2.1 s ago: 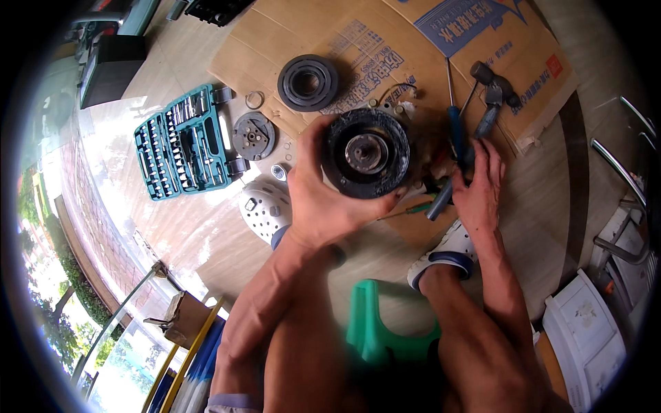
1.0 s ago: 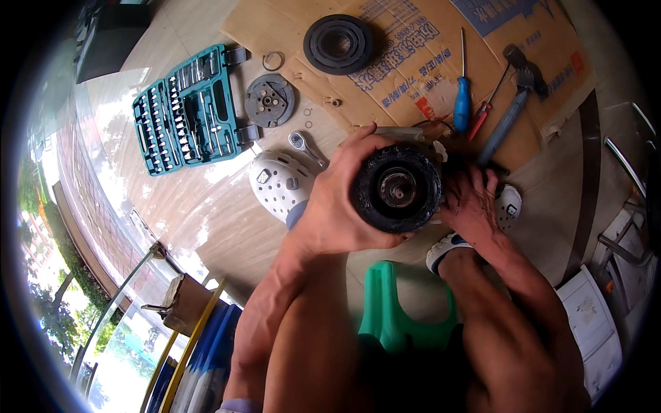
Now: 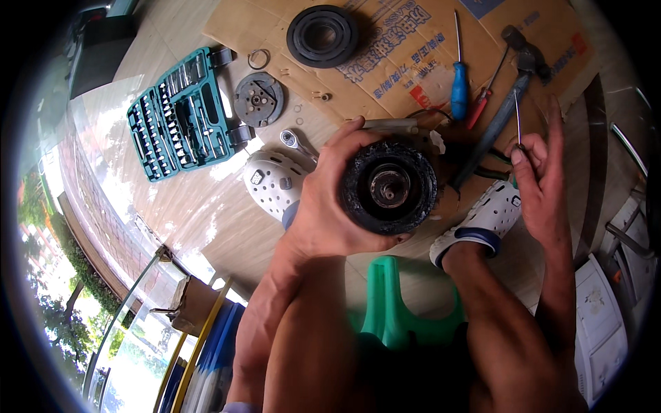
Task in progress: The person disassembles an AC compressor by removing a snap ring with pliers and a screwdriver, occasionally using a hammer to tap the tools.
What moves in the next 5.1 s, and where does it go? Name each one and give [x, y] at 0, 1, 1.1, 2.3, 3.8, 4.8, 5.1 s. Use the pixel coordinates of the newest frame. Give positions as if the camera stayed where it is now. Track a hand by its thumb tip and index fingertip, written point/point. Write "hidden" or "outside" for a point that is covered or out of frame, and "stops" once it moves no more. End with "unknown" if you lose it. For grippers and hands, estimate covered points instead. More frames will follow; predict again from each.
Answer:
AC compressor with black clutch coil: [389, 186] [388, 189] [389, 190] [390, 183] [407, 209] [407, 106] [419, 110]
green-handled screwdriver: [518, 145] [482, 225] [478, 224] [408, 212] [439, 138] [381, 13] [407, 6]
left hand: [393, 234]/[378, 140] [394, 235]/[379, 143] [395, 235]/[379, 143] [400, 232]/[376, 135] [404, 238]/[407, 175] [436, 145]/[373, 68] [434, 170]/[387, 62]
right hand: [514, 153]/[529, 106] [483, 248]/[487, 214] [479, 246]/[482, 215] [422, 230]/[422, 210] [446, 144]/[439, 128] [409, 7]/[387, 15] [426, 8]/[410, 22]

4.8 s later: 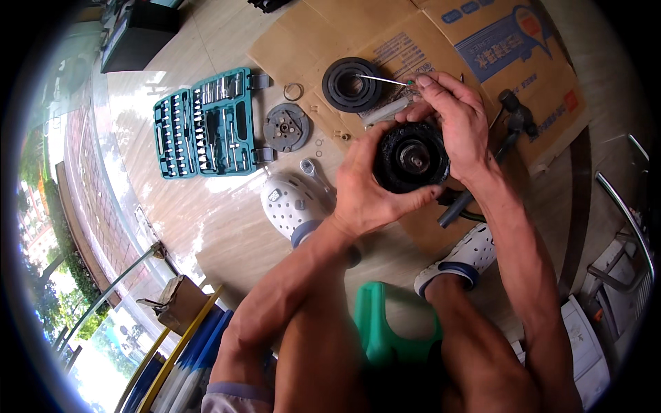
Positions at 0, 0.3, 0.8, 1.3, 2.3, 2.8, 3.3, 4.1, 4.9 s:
AC compressor with black clutch coil: [412, 155] [422, 159] [415, 157] [413, 157] [419, 156] [419, 154] [423, 187] stops
green-handled screwdriver: [407, 85] [424, 81] [505, 135] [477, 175] [470, 163] [472, 156] [478, 162] [486, 157] [477, 158]
ball-peen hammer with grey handle: [508, 142] [508, 142] [508, 142] [508, 142] [508, 142] [508, 142] [508, 142] [489, 169] [574, 182]
left hand: [431, 188]/[390, 121] [427, 207]/[402, 119] [409, 195]/[396, 119] [414, 195]/[394, 113] [414, 195]/[400, 118] [388, 184]/[404, 114] [467, 182]/[473, 165] [476, 180]/[483, 159] [471, 180]/[472, 162]
right hand: [426, 79]/[409, 81] [439, 80]/[425, 90] [530, 138]/[515, 125] [474, 177]/[474, 166] [470, 167]/[471, 155] [465, 163]/[466, 146] [491, 154]/[468, 95] [502, 136]/[497, 146] [570, 199]/[571, 165]

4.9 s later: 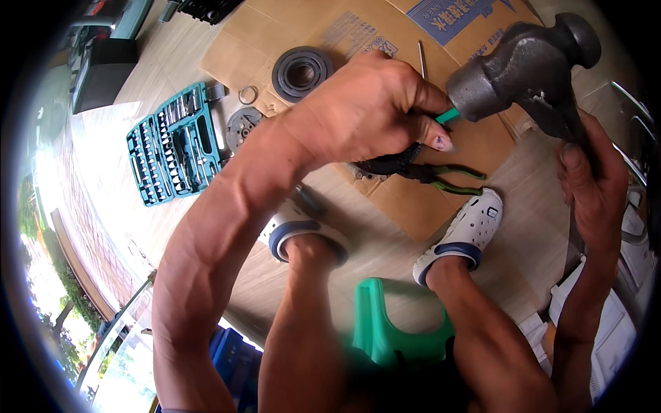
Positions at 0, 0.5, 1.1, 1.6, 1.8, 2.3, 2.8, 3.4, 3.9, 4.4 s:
green-handled screwdriver: [444, 118] [446, 114] [450, 108] [448, 111] [450, 110] [453, 112] [457, 111] [454, 114] stops
ball-peen hammer with grey handle: [566, 126] [572, 135] [570, 128] [570, 123] [583, 117] [591, 122] [575, 126] [580, 126] [601, 118] [586, 129]
right hand: [565, 144]/[558, 107] [576, 150]/[575, 105] [572, 141]/[564, 108] [571, 140]/[564, 105] [587, 132]/[575, 103] [595, 134]/[581, 111] [581, 134]/[568, 108] [584, 132]/[569, 109] [600, 135]/[584, 118] [590, 141]/[577, 110]

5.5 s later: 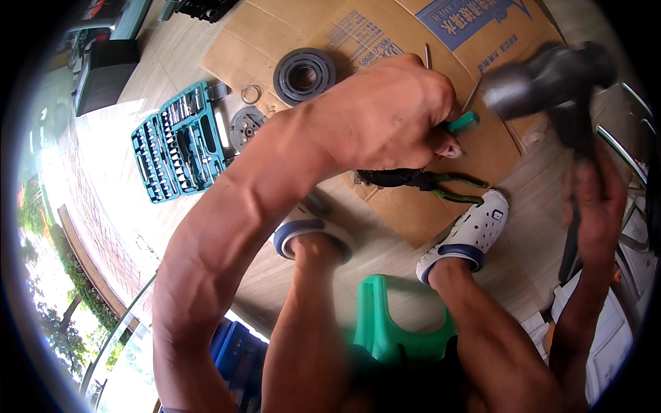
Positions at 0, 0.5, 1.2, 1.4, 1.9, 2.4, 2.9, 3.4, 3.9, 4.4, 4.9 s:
AC compressor with black clutch coil: [386, 177] [386, 177] [386, 177] [386, 177] [386, 177] [386, 177] [386, 177] [386, 177] [385, 145] stops
green-handled screwdriver: [460, 123] [458, 126] [455, 127] [461, 125] [457, 124] [460, 122] [452, 124] [434, 138] [445, 155] [440, 154] [437, 145]
ball-peen hammer with grey handle: [578, 139] [589, 137] [568, 149] [600, 135] [610, 131] [551, 150] [500, 133] stops
left hand: [442, 149]/[430, 133] [442, 153]/[429, 133] [446, 154]/[433, 135] [450, 149]/[440, 131] [442, 149]/[429, 131] [448, 148]/[432, 131] [446, 153]/[450, 130] [415, 174]/[388, 88] [394, 189]/[347, 99] [416, 182]/[364, 105] [410, 181]/[372, 106]
right hand: [591, 156]/[577, 127] [590, 157]/[579, 125] [575, 163]/[560, 133] [603, 152]/[586, 120] [606, 149]/[590, 125] [556, 139]/[535, 138] [490, 111]/[495, 122] [438, 131]/[447, 119] [455, 162]/[453, 149] [461, 164]/[453, 145] [447, 151]/[441, 133]

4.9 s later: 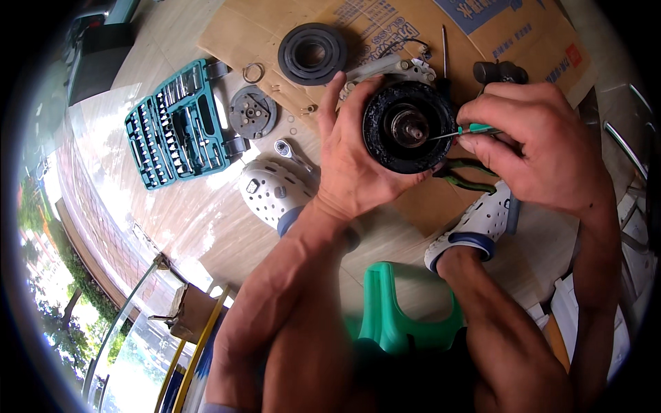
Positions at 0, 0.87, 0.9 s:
green-handled screwdriver: [465, 130] [462, 82] [460, 80]
left hand: [427, 166]/[392, 84] [403, 169]/[401, 81] [404, 169]/[398, 81]
right hand: [475, 137]/[471, 117] [470, 90]/[457, 77] [468, 89]/[455, 76]

